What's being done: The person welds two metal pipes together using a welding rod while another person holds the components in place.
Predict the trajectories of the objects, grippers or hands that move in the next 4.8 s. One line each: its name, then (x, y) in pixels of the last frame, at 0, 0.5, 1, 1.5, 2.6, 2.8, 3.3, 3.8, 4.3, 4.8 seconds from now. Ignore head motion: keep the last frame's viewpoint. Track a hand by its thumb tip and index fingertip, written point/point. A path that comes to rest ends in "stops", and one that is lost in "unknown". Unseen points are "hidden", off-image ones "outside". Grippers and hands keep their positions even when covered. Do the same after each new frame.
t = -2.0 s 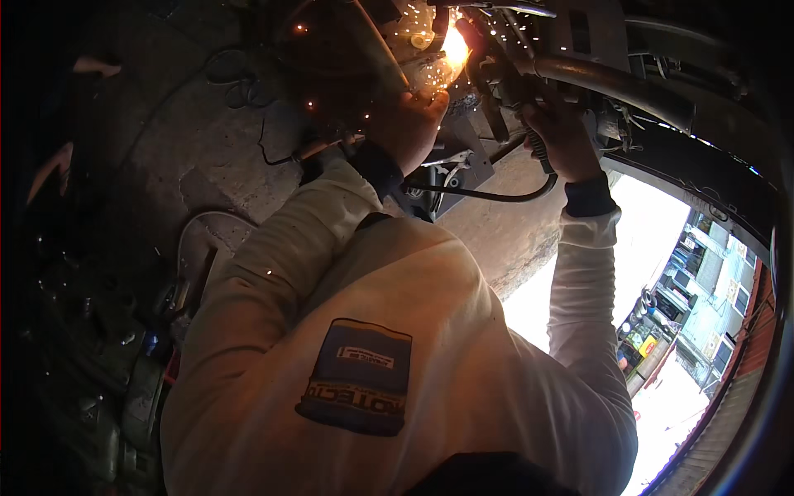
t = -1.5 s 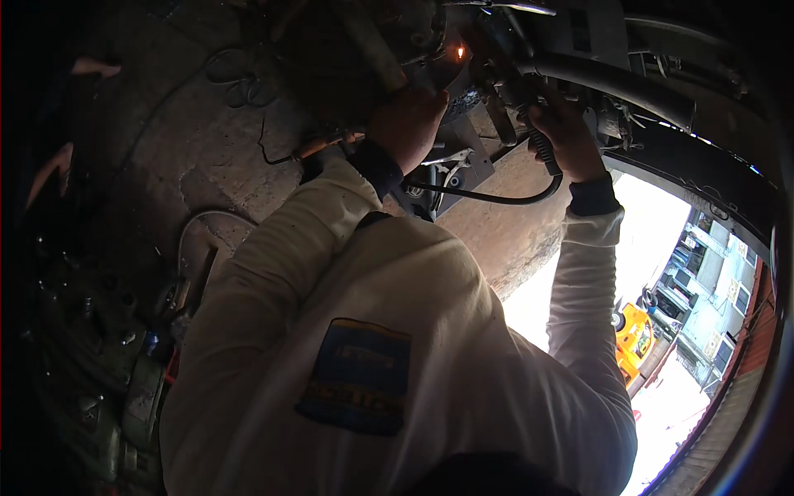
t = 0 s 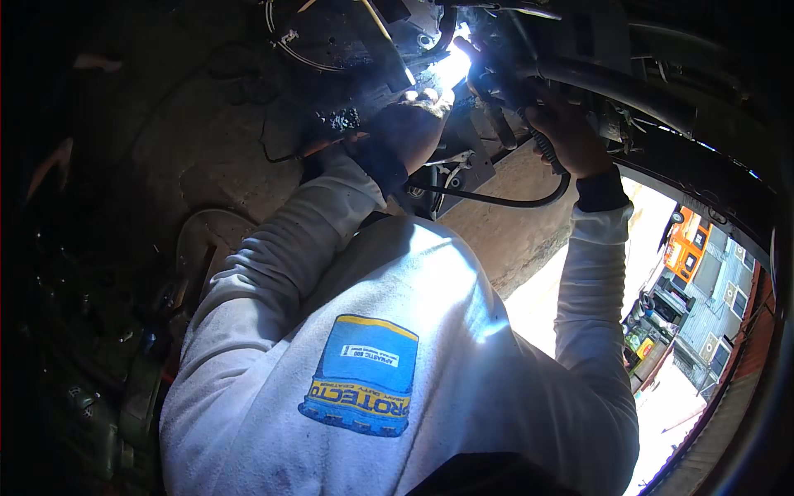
black electrode holder: (511, 84) (518, 87) (526, 95) (516, 90) stops
right hand: (527, 111)/(523, 84) (542, 106)/(539, 79) (551, 128)/(548, 90) (545, 117)/(541, 92) (538, 115)/(533, 90) (537, 115)/(533, 89) (535, 112)/(529, 85) (534, 110)/(526, 77) (536, 104)/(528, 81) (539, 102)/(533, 80)

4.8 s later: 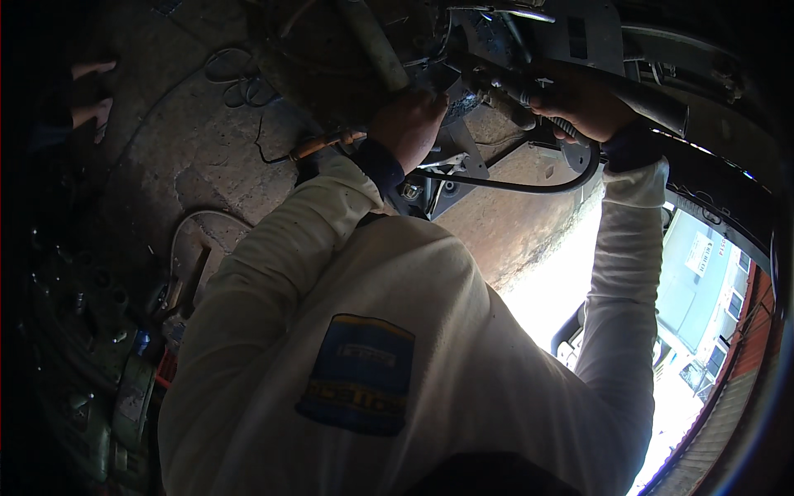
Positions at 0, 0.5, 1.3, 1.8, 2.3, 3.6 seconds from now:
left hand: (435, 116)/(441, 102) (428, 111)/(428, 101) (434, 106)/(441, 93) (432, 113)/(441, 96) (432, 114)/(442, 98) (457, 181)/(467, 166)
right hand: (535, 103)/(528, 81) (525, 95)/(519, 73) (544, 99)/(538, 76) (537, 108)/(526, 80) (535, 101)/(526, 76) (504, 114)/(514, 101)

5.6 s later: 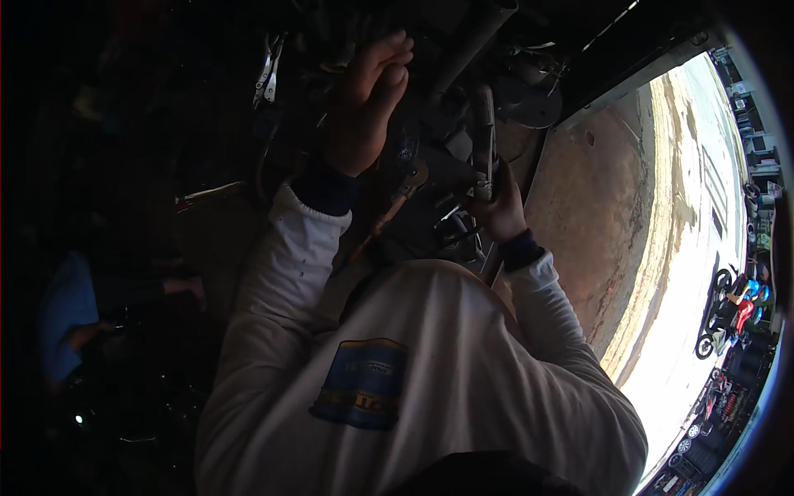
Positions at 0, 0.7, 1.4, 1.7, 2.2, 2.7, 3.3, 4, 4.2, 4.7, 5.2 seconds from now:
black electrode holder: (484, 143) (505, 195) (503, 208) (503, 225) (490, 270) (487, 281) (494, 307) (395, 344) (378, 336) (334, 336) (320, 351)
long welding rod: hidden hidden hidden hidden hidden (320, 222) (458, 176) (408, 226) (391, 231) (373, 233) (382, 266)
left hand: (383, 68)/(390, 26) (296, 3)/(287, 10) outside (446, 187)/(434, 180) (472, 226)/(462, 223) (465, 238)/(461, 238) (492, 323)/(528, 312) (279, 276)/(289, 265) (266, 265)/(274, 252) (224, 169)/(229, 157) (231, 149)/(236, 137)
right hand: (462, 193)/(480, 158) (478, 232)/(496, 205) (481, 249)/(487, 216) (465, 278)/(474, 241) (460, 327)/(467, 291) (458, 336)/(466, 297) (468, 346)/(479, 300) (345, 351)/(401, 350) (329, 345)/(387, 347) (294, 333)/(342, 346) (283, 333)/(328, 361)

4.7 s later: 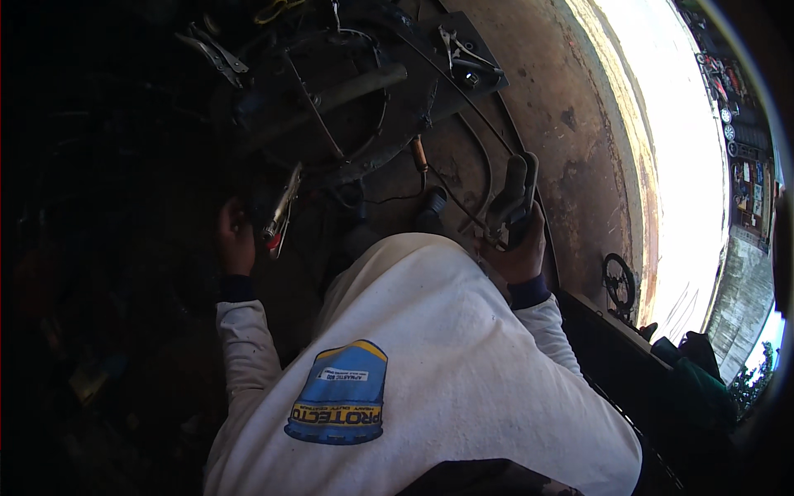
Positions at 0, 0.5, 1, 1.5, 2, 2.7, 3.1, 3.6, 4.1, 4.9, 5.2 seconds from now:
black electrode holder: (514, 198) (516, 224) (483, 206) (476, 194) (478, 195) (480, 195) (475, 190) (474, 186) (474, 183) (490, 197) (475, 199)
long welding rod: (457, 89) (491, 106) (439, 95) (433, 89) (432, 87) (430, 85) (431, 86) (432, 87) (433, 87) (438, 87) (435, 93)
left hand: (241, 215)/(232, 202) (234, 177)/(227, 165) (240, 175)/(224, 165) stops
right hand: (477, 241)/(530, 197) (469, 252)/(531, 224) (443, 247)/(505, 208) (439, 237)/(499, 195) unknown

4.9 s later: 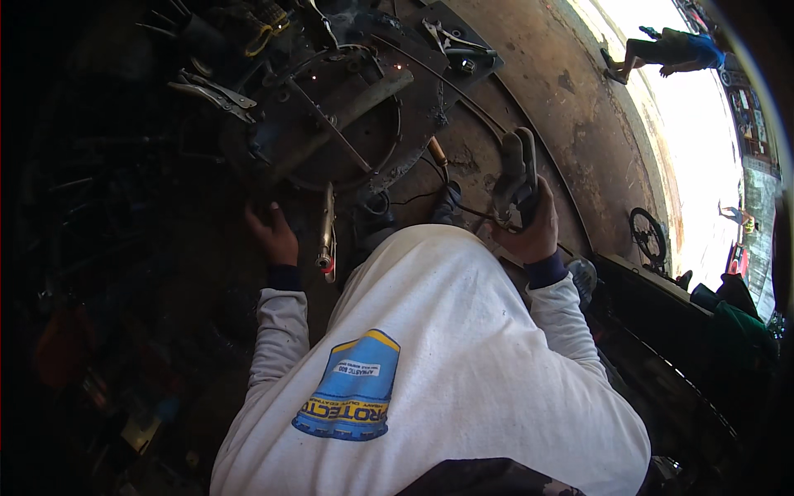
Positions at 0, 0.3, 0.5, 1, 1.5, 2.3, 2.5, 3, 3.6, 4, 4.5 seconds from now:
black electrode holder: (516, 175) (503, 180) (497, 177) (494, 171) (519, 163) (497, 164) (515, 161) (528, 117) (534, 119) (548, 112) (558, 98)
long welding rod: (443, 79) (441, 86) (436, 85) (437, 84) (447, 69) (437, 79) (446, 74) (446, 33) (453, 38) (463, 32) (487, 31)
right hand: (491, 220)/(535, 172) (485, 220)/(530, 176) (482, 218)/(524, 173) (481, 214)/(523, 168) (489, 215)/(529, 165) (482, 212)/(524, 163) (483, 213)/(524, 165) (500, 172)/(542, 127) (509, 173)/(547, 131) (525, 159)/(554, 122) (545, 136)/(557, 111)

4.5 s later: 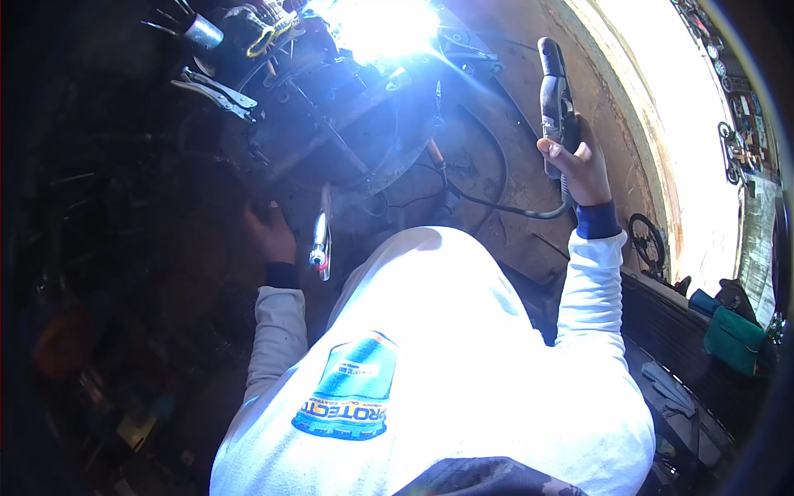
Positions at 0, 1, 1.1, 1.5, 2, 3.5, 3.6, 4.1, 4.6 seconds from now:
black electrode holder: (556, 103) (563, 109) (565, 112) (547, 174) (515, 169) (510, 171) (508, 170) (505, 164) (505, 164)
long welding rod: (486, 36) (501, 39) (497, 33) (479, 68) (448, 76) (444, 79) stops
right hand: (542, 141)/(556, 117) (549, 146)/(561, 126) (546, 153)/(559, 129) (512, 223)/(553, 177) (490, 218)/(534, 172) (487, 219)/(531, 170) stops

